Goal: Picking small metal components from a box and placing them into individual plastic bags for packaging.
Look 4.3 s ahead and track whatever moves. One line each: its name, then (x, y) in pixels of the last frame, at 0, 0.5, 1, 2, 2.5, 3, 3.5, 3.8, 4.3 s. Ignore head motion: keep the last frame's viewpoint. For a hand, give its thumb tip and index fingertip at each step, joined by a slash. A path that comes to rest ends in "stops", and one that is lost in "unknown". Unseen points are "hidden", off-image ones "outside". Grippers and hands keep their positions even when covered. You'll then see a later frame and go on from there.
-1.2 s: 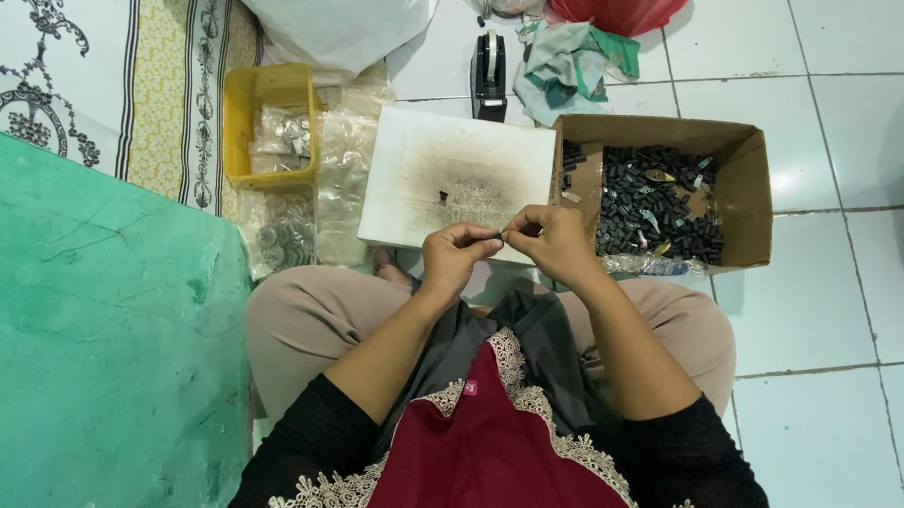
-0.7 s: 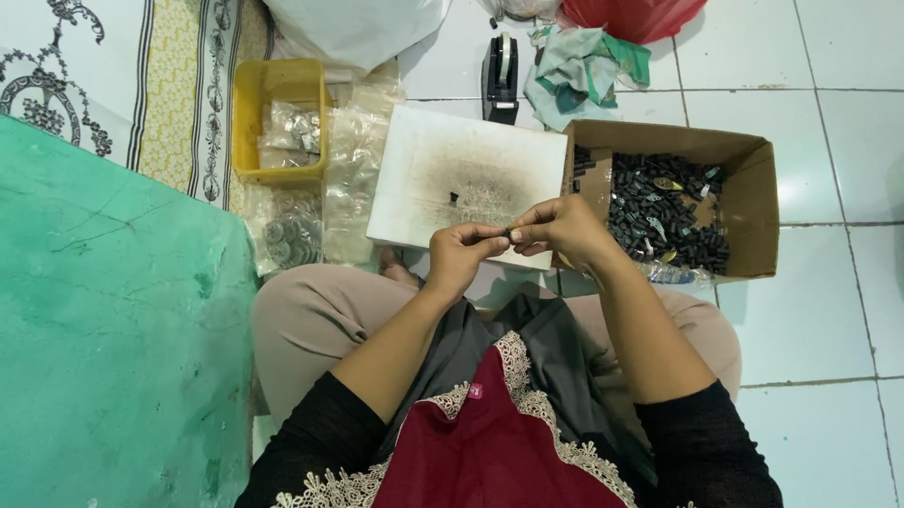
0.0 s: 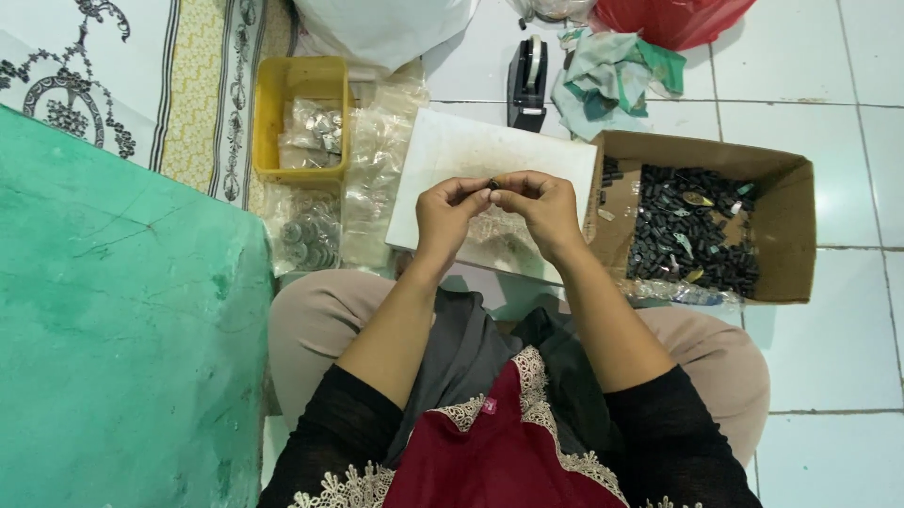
small black component: (493, 183) (479, 195) stops
left hand: (491, 191)/(488, 180) (462, 184)/(466, 169) (467, 187)/(472, 174) (471, 204)/(467, 189) (465, 206)/(468, 191) (457, 200)/(463, 188) (560, 222)/(567, 207) (637, 246)/(646, 238) (628, 236)/(631, 238)
right hand: (490, 197)/(496, 181) (482, 196)/(484, 188) (477, 199)/(481, 191) (479, 208)/(480, 201) (480, 209)/(480, 203) (484, 209)/(485, 201) (633, 213)/(630, 203) (646, 246)/(642, 239) (644, 241)/(646, 249)

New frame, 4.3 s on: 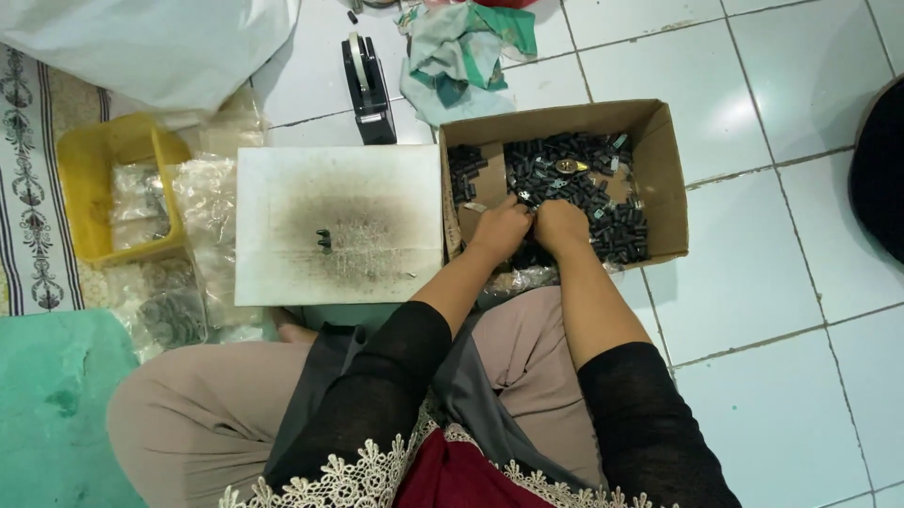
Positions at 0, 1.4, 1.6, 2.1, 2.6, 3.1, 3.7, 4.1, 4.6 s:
small black component: hidden (379, 279) (378, 281) (374, 282) (366, 271) (359, 262) (325, 239) (330, 215) (331, 224)
left hand: (519, 222)/(522, 223) (371, 283)/(378, 266) (372, 283)/(379, 265) (369, 282)/(374, 266) (364, 276)/(366, 258) (353, 267)/(356, 254) (319, 239)/(321, 223) (268, 222)/(271, 204) (291, 223)/(297, 202)
right hand: (540, 220)/(544, 229) (389, 282)/(391, 271) (380, 281)/(385, 273) (374, 285)/(380, 278) (366, 276)/(373, 267) (354, 260)/(362, 254) (321, 251)/(323, 230) (334, 215)/(332, 203) (335, 224)/(330, 213)

